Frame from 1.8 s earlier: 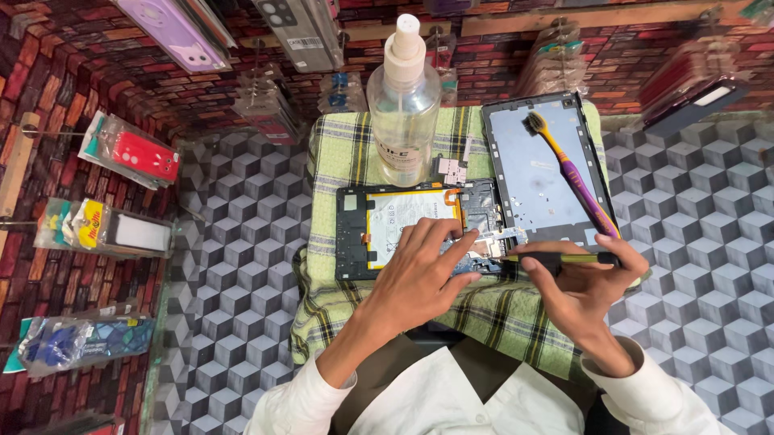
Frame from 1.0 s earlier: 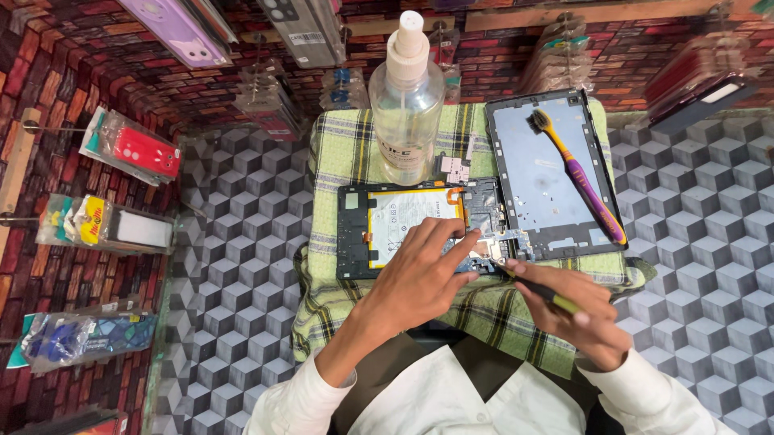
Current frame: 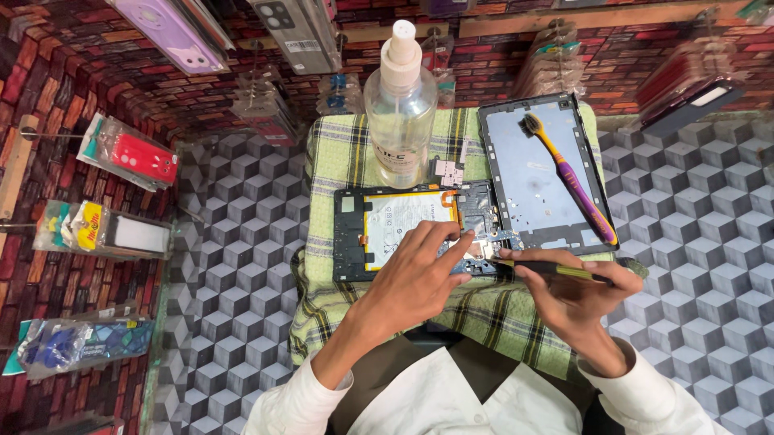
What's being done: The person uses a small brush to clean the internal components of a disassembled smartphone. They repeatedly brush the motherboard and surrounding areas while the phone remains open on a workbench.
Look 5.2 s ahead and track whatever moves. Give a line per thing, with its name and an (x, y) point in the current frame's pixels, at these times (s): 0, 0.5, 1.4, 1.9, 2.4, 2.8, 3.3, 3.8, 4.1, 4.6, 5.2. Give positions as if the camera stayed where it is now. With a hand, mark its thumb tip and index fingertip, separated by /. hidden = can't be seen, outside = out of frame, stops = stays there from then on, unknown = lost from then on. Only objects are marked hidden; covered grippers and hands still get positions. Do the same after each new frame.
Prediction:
black and green screwdriver: (554, 268) (546, 290) (549, 265) (554, 252) (555, 255) (556, 256) (558, 250) (556, 247) (556, 249) (554, 266) (555, 266)
right hand: (520, 269)/(580, 265) (512, 276)/(576, 273) (515, 264)/(569, 260) (518, 256)/(577, 236) (521, 258)/(582, 241) (522, 258)/(582, 250) (526, 252)/(587, 234) (528, 253)/(587, 232) (528, 257)/(586, 238) (519, 266)/(583, 267) (518, 264)/(583, 265)

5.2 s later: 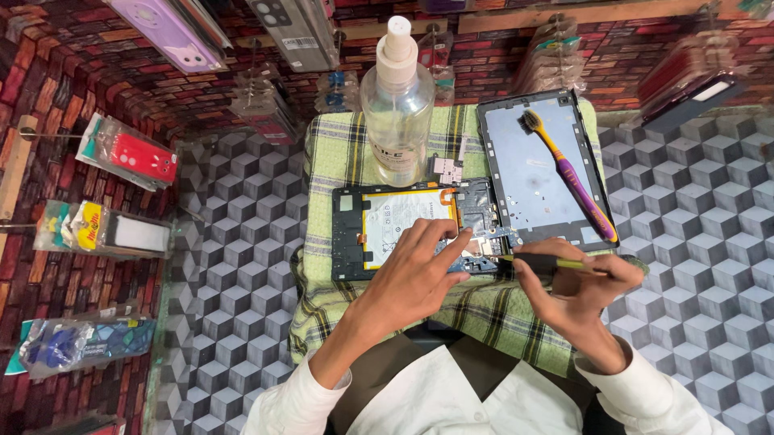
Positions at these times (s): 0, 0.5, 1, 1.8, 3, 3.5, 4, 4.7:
black and green screwdriver: (553, 262) (555, 252) (554, 249) (554, 254) (548, 285) (531, 320) (515, 328) (527, 312)
left hand: (465, 282)/(468, 232) (466, 281)/(469, 230) (463, 282)/(468, 216) (461, 283)/(464, 214) (464, 282)/(468, 236) (462, 283)/(470, 242) stops
right hand: (516, 261)/(580, 261) (524, 257)/(585, 243) (523, 255)/(582, 237) (523, 257)/(585, 245) (510, 274)/(578, 290) (525, 336)/(504, 276) (524, 361)/(501, 291) (493, 284)/(503, 267)

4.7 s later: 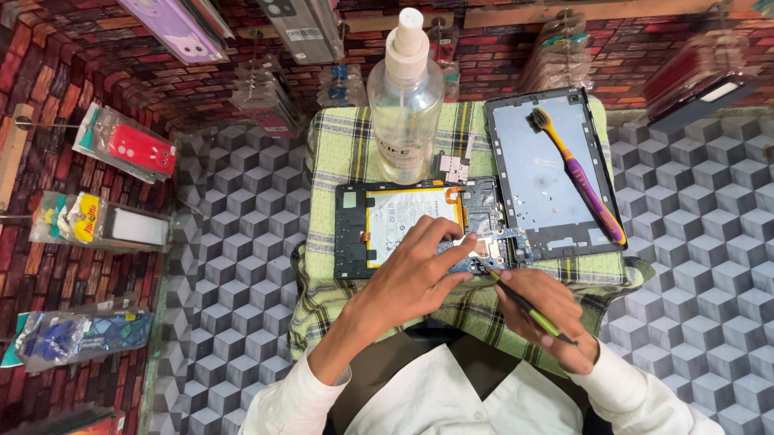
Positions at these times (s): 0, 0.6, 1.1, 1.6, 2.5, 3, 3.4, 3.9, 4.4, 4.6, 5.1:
black and green screwdriver: (530, 312) (521, 298) (510, 311) (472, 278) (569, 281) (560, 277) (564, 260) (564, 256) (566, 248) (566, 247) (561, 262)
left hand: (466, 283)/(474, 242) (466, 284)/(477, 222) (464, 281)/(473, 223) (456, 279)/(474, 224) (471, 284)/(476, 241) stops
right hand: (495, 284)/(506, 266) (495, 276)/(501, 263) (516, 335)/(495, 276) (476, 286)/(497, 294) (588, 283)/(587, 275) (573, 276)/(581, 273) (573, 250)/(574, 254) (572, 249)/(573, 251) (549, 254)/(617, 229) (548, 251)/(615, 230) (533, 264)/(605, 255)

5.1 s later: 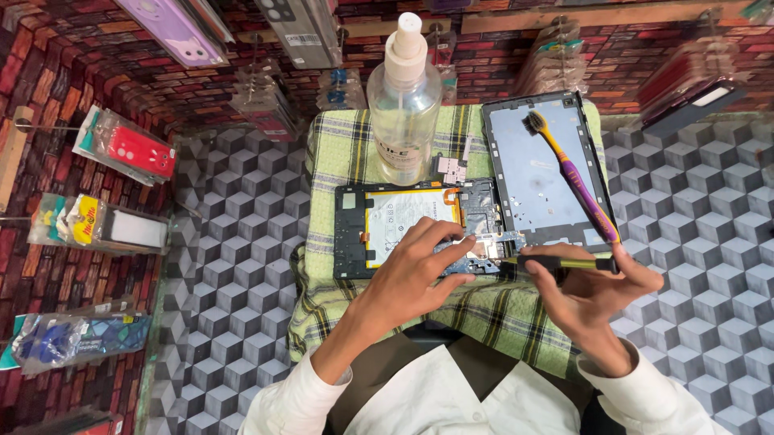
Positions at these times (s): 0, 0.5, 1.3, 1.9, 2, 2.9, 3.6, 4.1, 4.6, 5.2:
black and green screwdriver: (559, 262) (545, 296) (555, 279) (555, 274) (556, 274) (555, 269) (556, 259) (557, 260) (558, 261) (552, 256)
right hand: (532, 265)/(602, 255) (517, 278)/(525, 267) (528, 269)/(592, 277) (527, 266)/(587, 268) (528, 265)/(588, 268) (528, 265)/(585, 260) (533, 260)/(591, 243) (534, 262)/(595, 243) (534, 263)/(593, 244) (525, 258)/(583, 239)

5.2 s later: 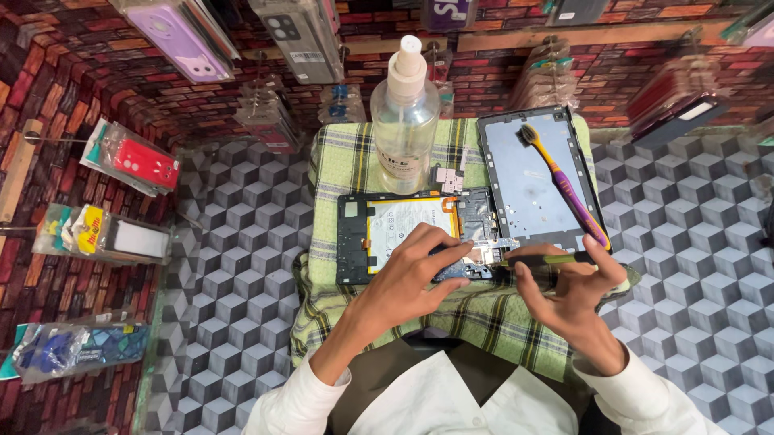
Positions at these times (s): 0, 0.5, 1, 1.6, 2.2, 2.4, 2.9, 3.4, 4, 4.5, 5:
black and green screwdriver: (544, 260) (541, 253) (557, 243) (554, 228) (563, 227) (559, 225) (545, 206) (535, 205) (532, 204) (548, 203) (556, 204)
left hand: (463, 287)/(471, 248) (459, 290)/(477, 243) (476, 287)/(488, 223) (475, 270)/(485, 216) (475, 267)/(485, 225) (474, 265)/(483, 225) (473, 264)/(478, 224) (474, 263)/(480, 224) (477, 268)/(481, 182) (475, 267)/(490, 195) (472, 261)/(484, 214)
right hand: (519, 263)/(573, 242) (512, 263)/(566, 232) (535, 248)/(597, 227) (536, 237)/(599, 207) (543, 232)/(605, 206) (540, 231)/(600, 203) (524, 215)/(573, 175) (514, 218)/(564, 175) (514, 220)/(561, 172) (528, 214)/(582, 170) (538, 213)/(592, 170)

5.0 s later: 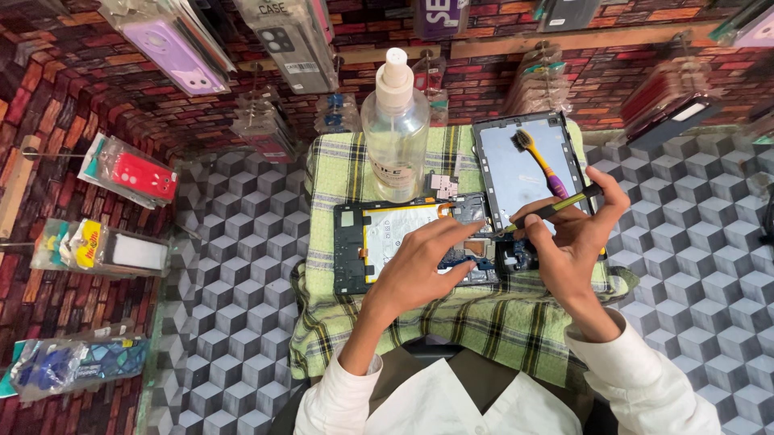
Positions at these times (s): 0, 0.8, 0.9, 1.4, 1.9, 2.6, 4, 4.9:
black and green screwdriver: (551, 209) (535, 265) (532, 267) (533, 273) (530, 280) (518, 312) (506, 322) (541, 300)
right hand: (534, 218)/(586, 175) (513, 266)/(562, 259) (510, 269)/(560, 266) (507, 272)/(562, 273) (505, 277)/(559, 282) (522, 335)/(505, 274) (506, 348)/(498, 278) (517, 278)/(518, 263)

